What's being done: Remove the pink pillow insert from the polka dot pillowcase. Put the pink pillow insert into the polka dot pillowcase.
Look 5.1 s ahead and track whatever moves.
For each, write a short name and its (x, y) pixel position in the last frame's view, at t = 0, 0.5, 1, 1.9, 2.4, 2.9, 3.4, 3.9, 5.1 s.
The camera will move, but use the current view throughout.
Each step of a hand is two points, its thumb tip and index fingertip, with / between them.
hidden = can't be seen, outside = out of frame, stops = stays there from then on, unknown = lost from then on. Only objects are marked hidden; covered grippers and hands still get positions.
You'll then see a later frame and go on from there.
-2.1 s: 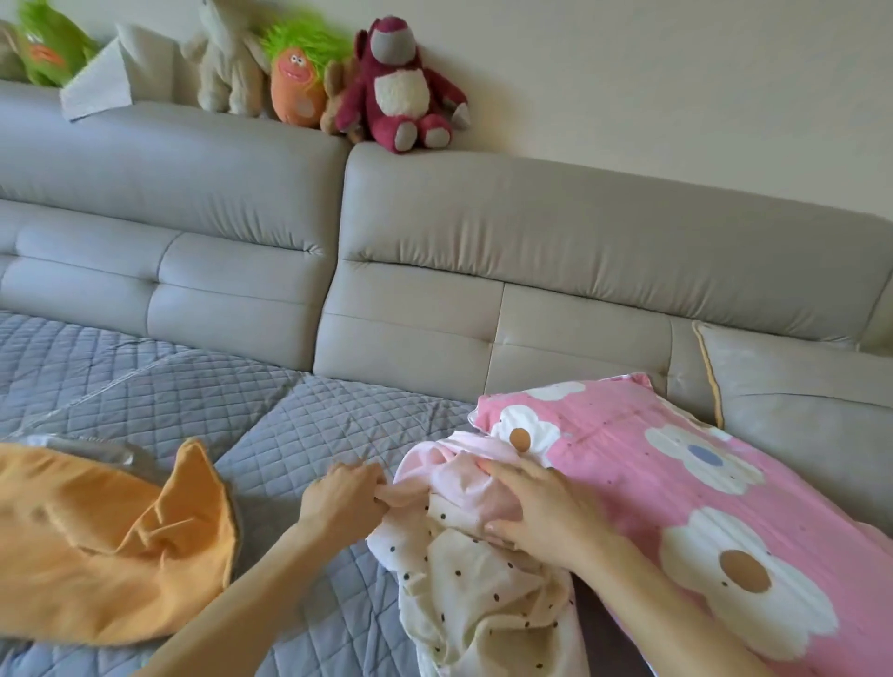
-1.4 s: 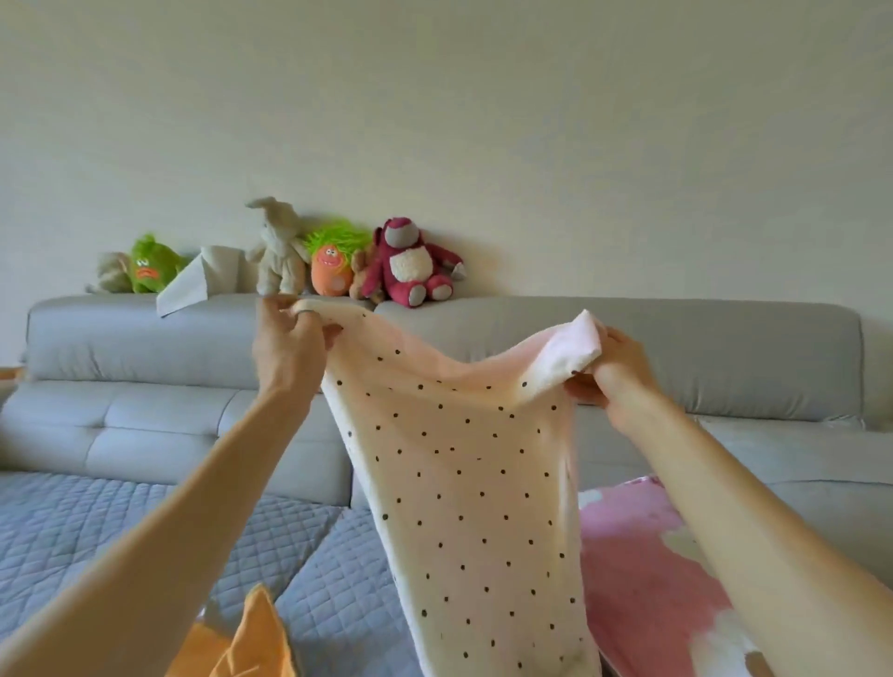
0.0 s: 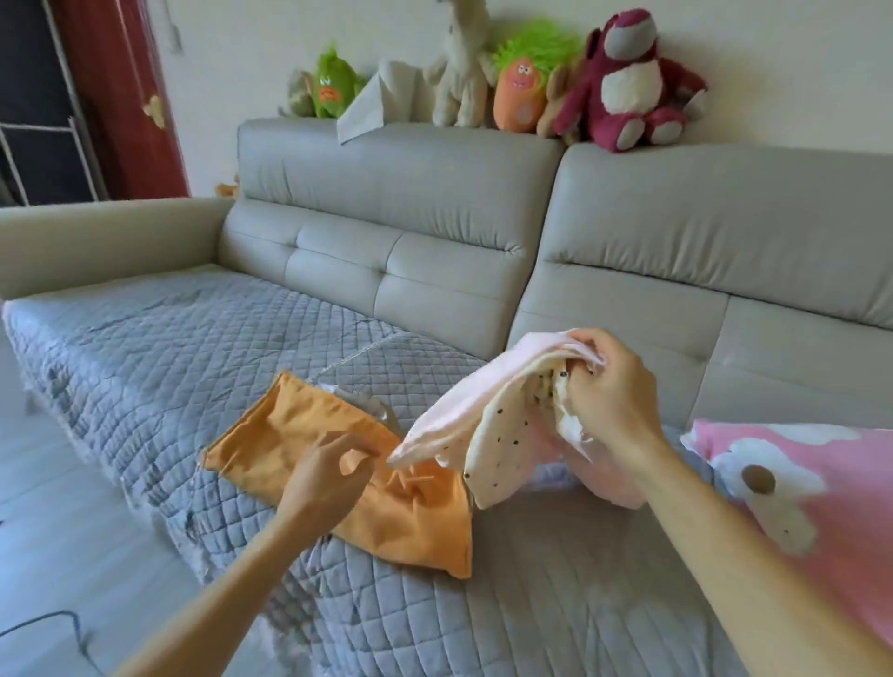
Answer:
pink and cream dotted pillowcase: (509, 412) (287, 344) (301, 426) (356, 405) (516, 448) stops
pink flowered pillow: (823, 516) (823, 516) (823, 516) (823, 516) (823, 516) (823, 516) outside hidden outside
left hand: (371, 463)/(383, 454) (286, 470)/(270, 447) (309, 494)/(297, 507) (354, 444)/(349, 413) (476, 469)/(488, 441) outside outside outside outside
right hand: (579, 362)/(558, 339) (384, 370)/(370, 351) (388, 466)/(387, 464) (400, 473)/(407, 439) (563, 517)/(554, 483) outside outside unknown

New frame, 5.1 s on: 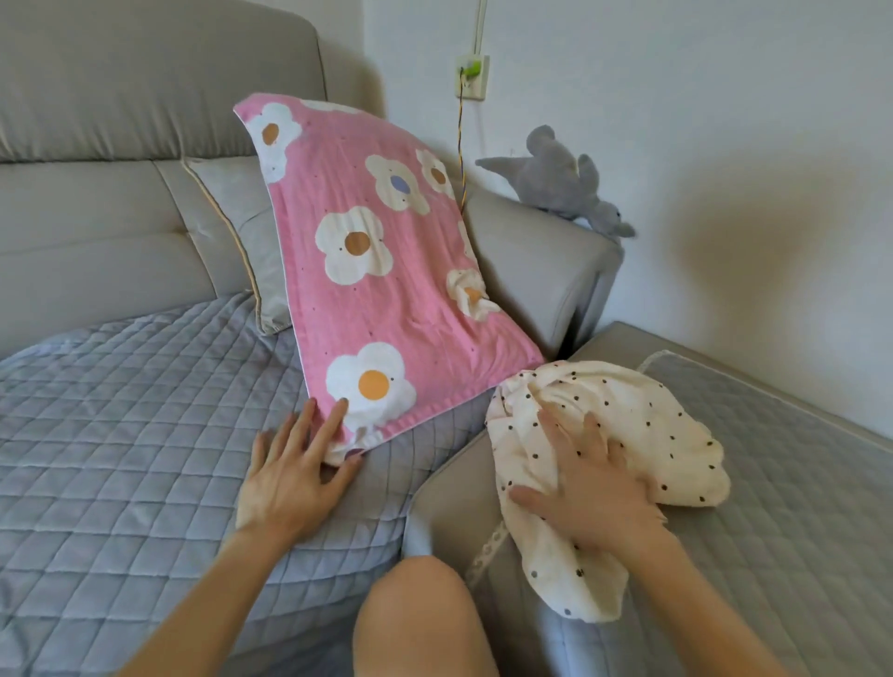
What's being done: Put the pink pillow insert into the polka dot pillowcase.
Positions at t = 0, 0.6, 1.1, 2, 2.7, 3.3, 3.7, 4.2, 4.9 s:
cream polka dot pillowcase: (600, 461) (276, 332) (45, 442) outside (37, 549) outside outside outside outside
left hand: (357, 456)/(339, 399) (199, 495)/(203, 448) outside outside (44, 511)/outside outside outside unknown
right hand: (512, 483)/(545, 411) (313, 312)/(315, 285) (80, 529)/(63, 462) (139, 363)/(149, 398) (154, 432)/(179, 431) outside outside outside outside

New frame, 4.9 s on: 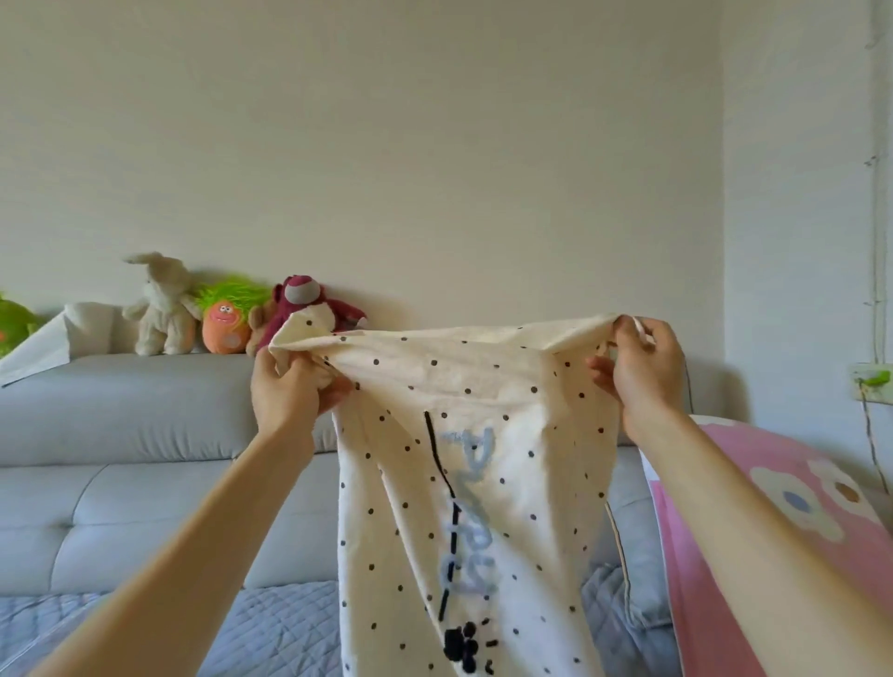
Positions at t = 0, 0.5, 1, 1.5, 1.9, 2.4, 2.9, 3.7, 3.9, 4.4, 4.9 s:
cream polka dot pillowcase: (467, 489) outside (461, 577) (460, 648) (462, 660) (487, 647) (496, 652) (509, 641) (510, 643) (552, 653) (534, 568)
left hand: (309, 367)/(307, 341) (383, 578)/(368, 579) (415, 493)/(409, 462) (425, 593)/(435, 569) outside (374, 609)/(386, 595) (390, 601)/(388, 597) (392, 535)/(395, 560) (421, 507)/(422, 510) (515, 576)/(475, 562) (404, 583)/(394, 571)
right hand: (630, 317)/(622, 323) (592, 526)/(589, 535) (530, 486)/(528, 466) (513, 596)/(514, 580) outside outside/(623, 651) (615, 644)/(614, 635) (626, 623)/(613, 641) (607, 639)/(610, 642) (547, 520)/(537, 515) (694, 524)/(672, 506)

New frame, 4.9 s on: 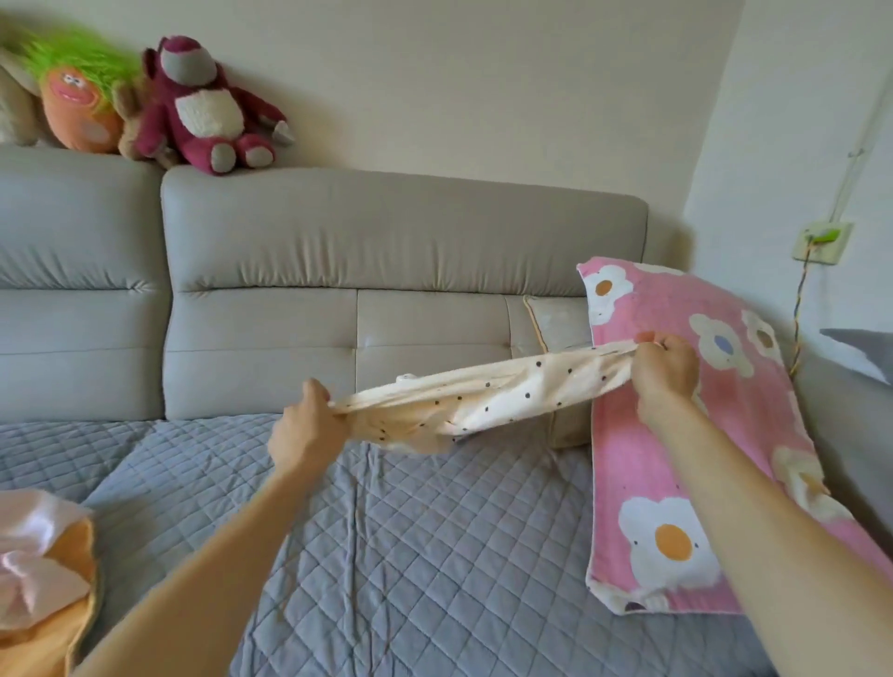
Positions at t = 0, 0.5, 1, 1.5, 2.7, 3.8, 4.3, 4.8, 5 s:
cream polka dot pillowcase: (474, 398) (406, 468) (410, 542) (425, 570) (444, 479) (441, 424) (412, 390) (410, 439) (408, 446)
left hand: (334, 412)/(323, 401) (325, 427)/(322, 403) (229, 537)/(243, 529) (245, 662)/(270, 645) (415, 424)/(418, 418) (354, 352)/(342, 357) (362, 327)/(359, 291) (339, 450)/(324, 433) (345, 493)/(316, 451)
right hand: (643, 358)/(626, 340) (563, 498)/(555, 494) (589, 569)/(579, 564) (622, 644)/(600, 644) (540, 444)/(542, 439) (509, 348)/(501, 345) (460, 318)/(473, 294) (483, 466)/(509, 450) (496, 490)/(516, 468)

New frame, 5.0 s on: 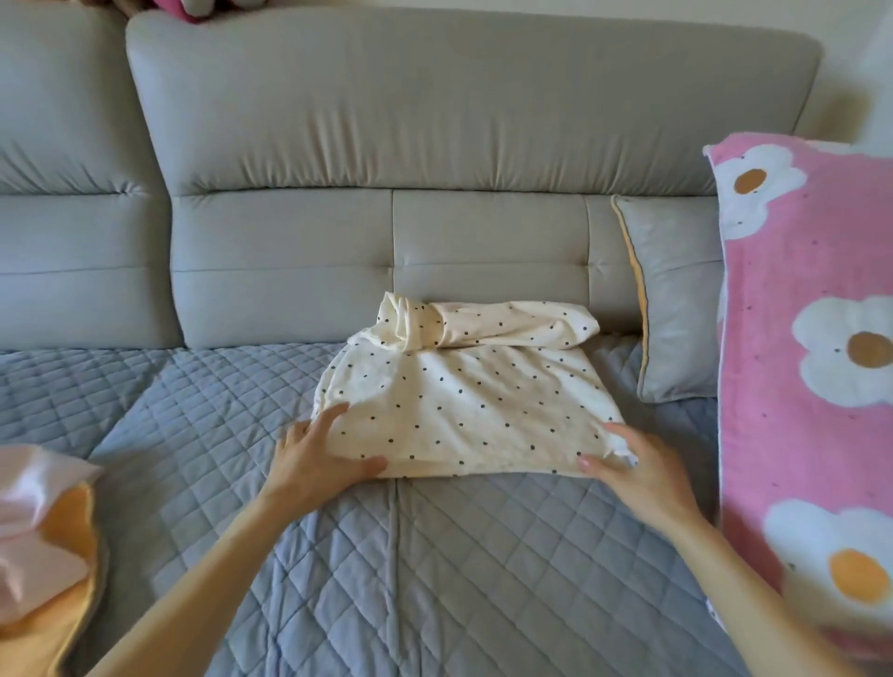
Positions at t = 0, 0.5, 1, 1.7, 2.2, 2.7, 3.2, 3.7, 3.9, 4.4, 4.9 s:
pink flowered pillow: (816, 384) (816, 384) (816, 384) (816, 384) (816, 384) (816, 384) (816, 384) (816, 384) (816, 384) (816, 384) (873, 399)
cream polka dot pillowcase: (460, 398) (473, 395) (480, 399) (489, 412) (492, 416) (499, 415) (499, 414) (499, 414) (493, 410) (502, 408) (502, 408)
left hand: (384, 459)/(347, 401) (298, 420)/(315, 403) (288, 438)/(300, 433) (334, 474)/(368, 423) (370, 497)/(391, 451) (540, 459)/(542, 436) (440, 490)/(476, 465) (406, 401)/(430, 372) (412, 421)/(418, 380) (528, 448)/(532, 408) (630, 541)/(613, 489)
right hand: (575, 462)/(599, 431) (658, 431)/(661, 430) (669, 467)/(650, 452) (689, 473)/(662, 437) (652, 480)/(642, 468) (768, 498)/(873, 436) (646, 501)/(632, 473) (617, 413)/(617, 394) (619, 427)/(596, 398) (748, 427)/(869, 369) (892, 464)/outside

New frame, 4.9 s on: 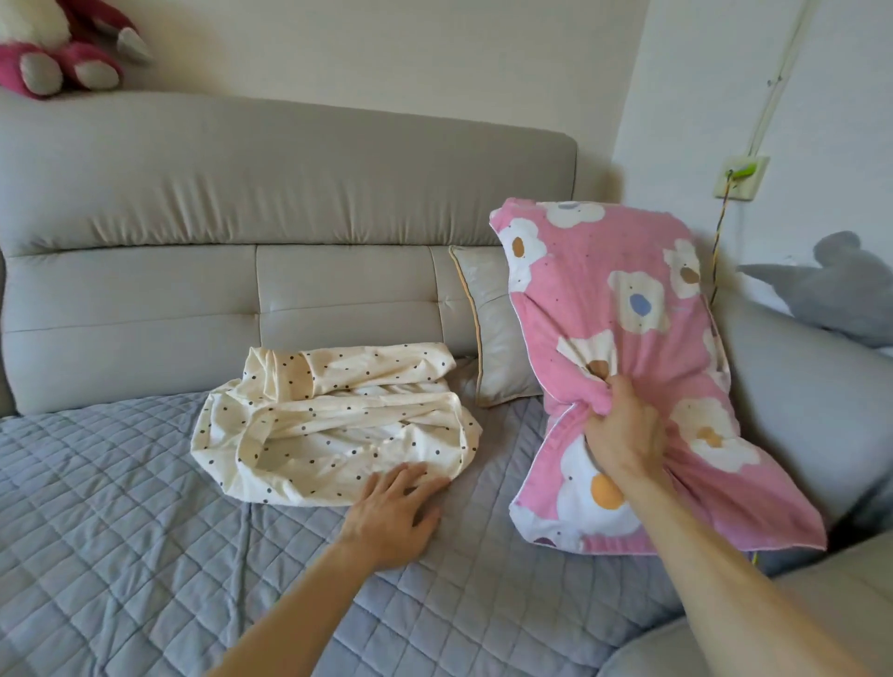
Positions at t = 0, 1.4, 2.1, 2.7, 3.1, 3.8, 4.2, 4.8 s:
pink flowered pillow: (642, 384) (290, 530) (327, 559) (338, 558) (357, 546) (358, 537) (329, 505) (298, 538)
cream polka dot pillowcase: (339, 426) (339, 426) (339, 426) (339, 426) (334, 398) (332, 391) (405, 331) (411, 372)
left hand: (445, 506)/(443, 474) (202, 447)/(187, 341) (324, 341)/(298, 279) (432, 458)/(416, 469) (418, 417)/(418, 381) (427, 380)/(427, 383) (408, 320)/(413, 320) (435, 319)/(423, 325)
right hand: (605, 412)/(608, 389) (379, 388)/(378, 410) (401, 403)/(427, 388) (446, 456)/(459, 438) (427, 457)/(476, 433) (423, 449)/(454, 393) (390, 401)/(395, 357) (341, 426)/(327, 359)

